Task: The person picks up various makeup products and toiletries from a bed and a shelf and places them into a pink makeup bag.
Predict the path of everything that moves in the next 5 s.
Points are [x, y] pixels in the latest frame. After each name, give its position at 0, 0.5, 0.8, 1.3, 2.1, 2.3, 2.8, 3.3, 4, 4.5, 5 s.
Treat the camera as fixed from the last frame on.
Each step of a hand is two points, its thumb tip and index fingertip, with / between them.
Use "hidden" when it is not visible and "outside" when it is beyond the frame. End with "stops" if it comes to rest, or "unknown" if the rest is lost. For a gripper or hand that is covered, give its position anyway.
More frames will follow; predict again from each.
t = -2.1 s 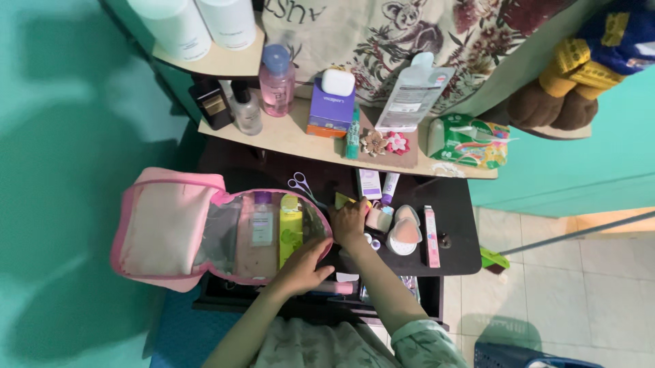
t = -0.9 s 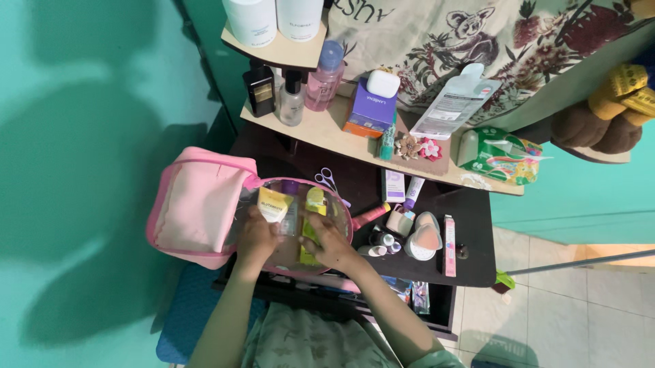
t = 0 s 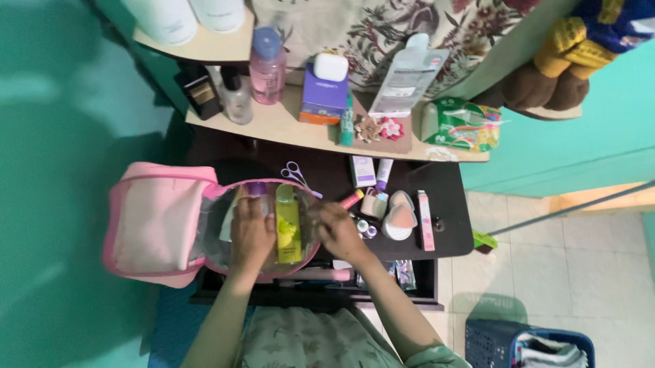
white tube with purple cap: [384, 173] [384, 173] [384, 173] [375, 179] [375, 193] [340, 202] [245, 222] [185, 161] [209, 48] [214, 29] [210, 10]
pink tube with yellow cap: [349, 201] [341, 194] [334, 201] [330, 211] [298, 198] stops
left hand: [269, 216]/[259, 196] [330, 206]/[334, 200] [325, 207]/[325, 203] [323, 213]/[321, 207] [351, 221]/[348, 207] [337, 211]/[337, 196] [271, 218]/[277, 203] [222, 196]/[217, 169] [238, 187]/[235, 168] [239, 179]/[236, 164] [238, 174]/[235, 159]
right hand: [315, 224]/[309, 214] [362, 219]/[359, 210] [370, 227]/[367, 220] [370, 197]/[368, 187] [383, 223]/[377, 194] [338, 233]/[347, 185] [285, 197]/[294, 165] [239, 138]/[243, 132] [246, 44]/[241, 39] [249, 39]/[233, 21] [338, 97]/[333, 94]

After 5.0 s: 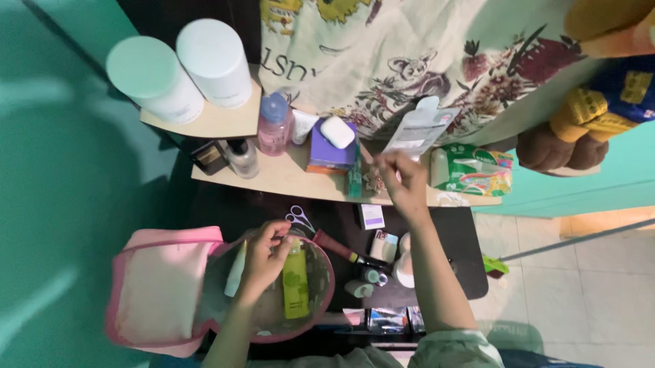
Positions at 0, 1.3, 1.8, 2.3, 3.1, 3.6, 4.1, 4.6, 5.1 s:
pink tube with yellow cap: [335, 246] [321, 231] [337, 218] [312, 218] [281, 182] [277, 176] [284, 160] stops
white earbud case: [337, 132] [337, 132] [337, 132] [337, 132] [317, 157] [303, 162] [317, 148] stops
dark dropper bottle with white cap: [369, 275] [369, 275] [369, 275] [369, 275] [369, 275] [369, 275] [369, 275] [357, 281] [365, 278]
left hand: [291, 237]/[289, 223] [308, 252]/[306, 240] [308, 252]/[306, 239] [304, 246]/[300, 233] [282, 206]/[274, 192] [278, 189]/[274, 183] [281, 212]/[276, 211] [350, 302]/[349, 281] [355, 310]/[354, 299]
right hand: [385, 167]/[379, 164] [332, 240]/[338, 223] [338, 235]/[329, 213] [317, 226]/[311, 207] [313, 192]/[311, 172] [320, 176]/[314, 168] [349, 229]/[345, 217] [366, 290]/[353, 273] [374, 285]/[366, 271]

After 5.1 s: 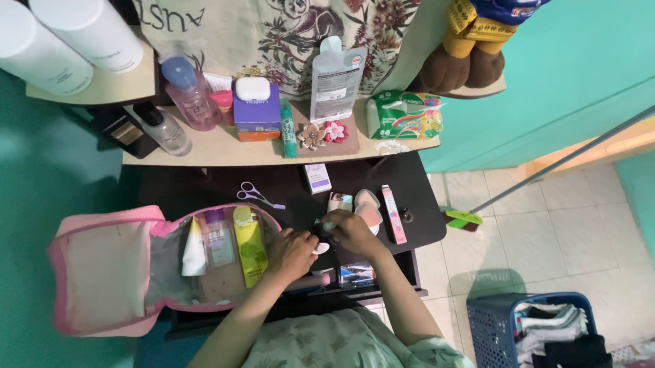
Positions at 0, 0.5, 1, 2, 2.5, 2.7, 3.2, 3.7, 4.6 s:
dark dropper bottle with white cap: [324, 228] [330, 227] [300, 212] [213, 151] [217, 136] [216, 139] [213, 128] [206, 123] [206, 123]
clear bottle with black cap: [167, 133] [167, 133] [167, 133] [167, 133] [167, 133] [167, 133] [167, 133] [167, 133] [128, 135]
left hand: [316, 256]/[314, 247] [327, 249]/[317, 221] [303, 238]/[292, 216] [227, 167]/[207, 151] [223, 157]/[209, 143] [219, 161]/[209, 143] [211, 154]/[205, 142] [210, 161]/[201, 148] [183, 149]/[148, 131]
right hand: [332, 231]/[323, 219] [346, 225]/[342, 204] [305, 224]/[313, 190] [262, 209]/[262, 181] [222, 198]/[217, 159] [215, 195]/[220, 152] [210, 197]/[223, 146] [213, 196]/[221, 151] [223, 199]/[214, 166]

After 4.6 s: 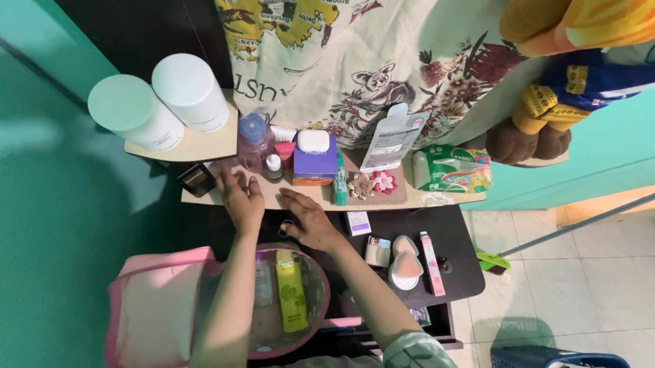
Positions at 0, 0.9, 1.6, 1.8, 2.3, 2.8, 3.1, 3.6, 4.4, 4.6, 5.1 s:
clear bottle with black cap: [224, 169] [277, 143] stops
round white jar: [404, 277] [404, 277] [413, 262] [422, 253] [376, 295] [299, 319] [297, 316] [297, 311] [295, 271] [293, 273] [297, 276]
pink sponge in clear case: [408, 266] [408, 266] [413, 252] [427, 243] [379, 269] [299, 301] [303, 292] [329, 281] [316, 262] stops
small purple scissors: [287, 228] [287, 228] [287, 228] [287, 228] [287, 228] [287, 228] [287, 228] [287, 228] [287, 228] [304, 221] [341, 216]
left hand: [252, 180]/[226, 162] [365, 269]/[362, 257] [372, 280]/[364, 264] [377, 278]/[371, 263] [323, 278]/[317, 265] [293, 306]/[287, 285] [286, 305]/[285, 283] [285, 301]/[285, 279] [289, 302]/[276, 271] [280, 303]/[269, 270] [287, 282]/[272, 256]
right hand: [284, 229]/[280, 198] [406, 249]/[407, 234] [395, 273]/[405, 244] [408, 261]/[419, 234] [360, 289]/[367, 249] [305, 314]/[298, 283] [312, 305]/[307, 281] [334, 293]/[337, 268] [328, 242]/[327, 233] [324, 248]/[329, 243] [371, 231]/[371, 226]

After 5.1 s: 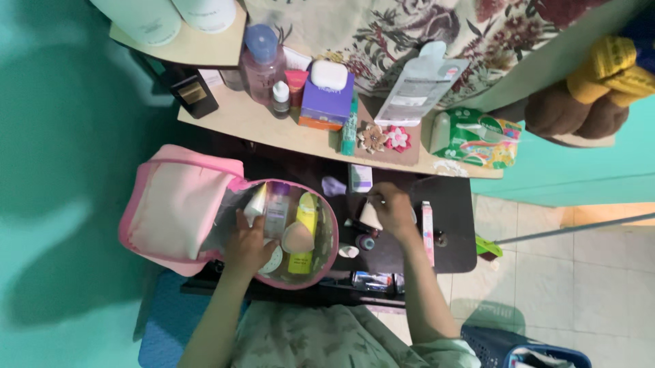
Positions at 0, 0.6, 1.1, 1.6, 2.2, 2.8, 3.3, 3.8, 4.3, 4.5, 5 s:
yellow and white tube: [255, 203] [255, 203] [255, 203] [255, 203] [255, 203] [255, 203] [269, 213] [283, 223] [297, 232] [301, 237] [299, 239]
small purple scissors: [335, 187] [320, 249] [318, 239] [318, 239] [318, 239] [318, 239] hidden hidden hidden hidden hidden
white and lavender carton: [360, 178] [360, 178] [360, 178] [360, 178] [366, 176] [380, 218] [279, 225] [263, 228] [263, 222] [267, 226] [268, 218]
left hand: [275, 244]/[261, 216] [304, 248]/[300, 228] [308, 247]/[307, 232] [308, 244]/[307, 229] [298, 247]/[297, 234] [278, 224]/[275, 216] [288, 231]/[272, 213] [267, 231]/[244, 204] [268, 234]/[255, 220] [265, 242]/[259, 224] [265, 231]/[264, 213]
right hand: [371, 200]/[371, 194] [339, 228]/[330, 223] [354, 232]/[343, 219] [341, 237]/[338, 224] [350, 191]/[374, 170] [403, 235]/[400, 211] [312, 260]/[312, 231] [292, 229]/[285, 217] [322, 236]/[294, 220] [322, 235]/[301, 220] [322, 237]/[300, 224]

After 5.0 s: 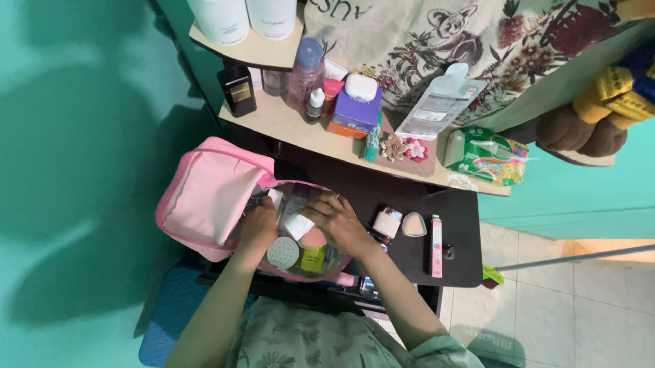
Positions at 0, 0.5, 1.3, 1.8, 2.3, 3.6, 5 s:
yellow and white tube: [303, 220] [297, 223] [295, 196] stops
white and lavender carton: [272, 203] [287, 200] [271, 218] [260, 231] [260, 231] hidden hidden
long slim pink box: [436, 246] [436, 246] [436, 246] [450, 218] [418, 199] [279, 216] [247, 204]
left hand: [266, 221]/[266, 205] [276, 228]/[280, 211] [319, 224]/[315, 208] [381, 245]/[382, 232] [375, 217]/[362, 185] [278, 199]/[278, 174] [304, 211]/[302, 202]
right hand: [322, 226]/[302, 211] [316, 228]/[287, 217] [361, 214]/[357, 204] [417, 250]/[429, 234] [383, 243]/[393, 218] [288, 253]/[289, 228] [363, 217]/[376, 189]

